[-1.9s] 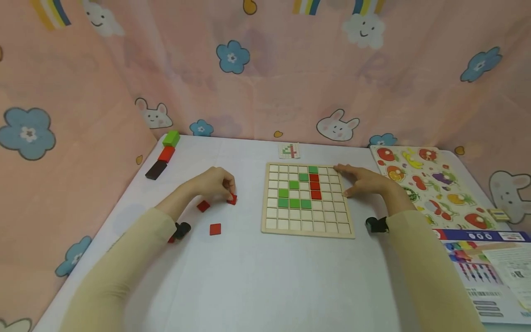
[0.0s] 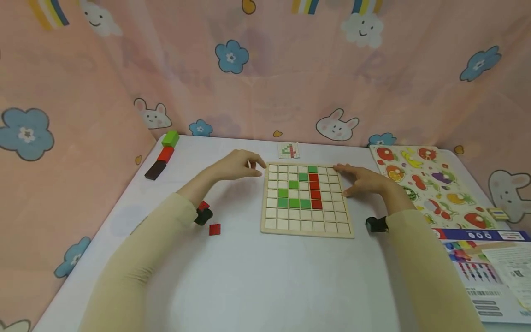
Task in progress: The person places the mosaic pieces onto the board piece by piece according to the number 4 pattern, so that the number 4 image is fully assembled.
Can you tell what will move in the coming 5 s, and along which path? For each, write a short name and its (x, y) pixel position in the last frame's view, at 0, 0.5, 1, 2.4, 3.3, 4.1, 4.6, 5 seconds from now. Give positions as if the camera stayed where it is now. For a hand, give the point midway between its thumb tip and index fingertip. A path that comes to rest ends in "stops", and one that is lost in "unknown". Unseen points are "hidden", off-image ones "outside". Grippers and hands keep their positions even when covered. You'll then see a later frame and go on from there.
red square mosaic tile: (203, 206) (203, 206) (206, 196) (318, 214) stops
red square mosaic tile: (215, 230) (215, 230) (215, 230) (215, 230) (215, 230) (222, 224) (271, 204) (310, 214)
left hand: (264, 172) (204, 204) (208, 198) (320, 212) (262, 206) (222, 225) (272, 202) (311, 212)

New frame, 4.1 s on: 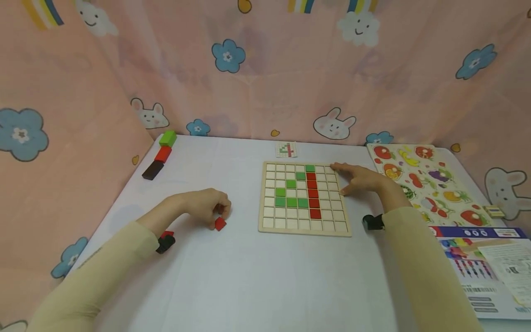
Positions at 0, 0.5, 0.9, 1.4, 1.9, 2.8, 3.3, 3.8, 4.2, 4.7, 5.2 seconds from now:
red square mosaic tile: (220, 223) (268, 203) (307, 213) (317, 225) stops
red square mosaic tile: (168, 235) (168, 235) (168, 235) (168, 235) (168, 235) (168, 235) (168, 235) (185, 223) (204, 212) (252, 191) (318, 195)
left hand: (219, 225) (269, 202) (308, 211) (319, 221) (312, 208) (208, 209) (166, 231) (184, 225) (204, 213) (253, 190) (317, 192)

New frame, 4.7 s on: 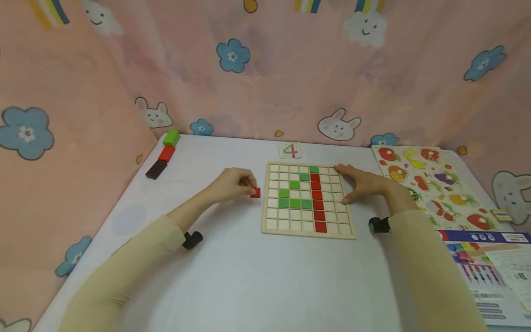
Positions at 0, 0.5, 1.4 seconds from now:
red square mosaic tile: (256, 192) (322, 196) (330, 205)
left hand: (256, 191) (322, 194) (331, 195)

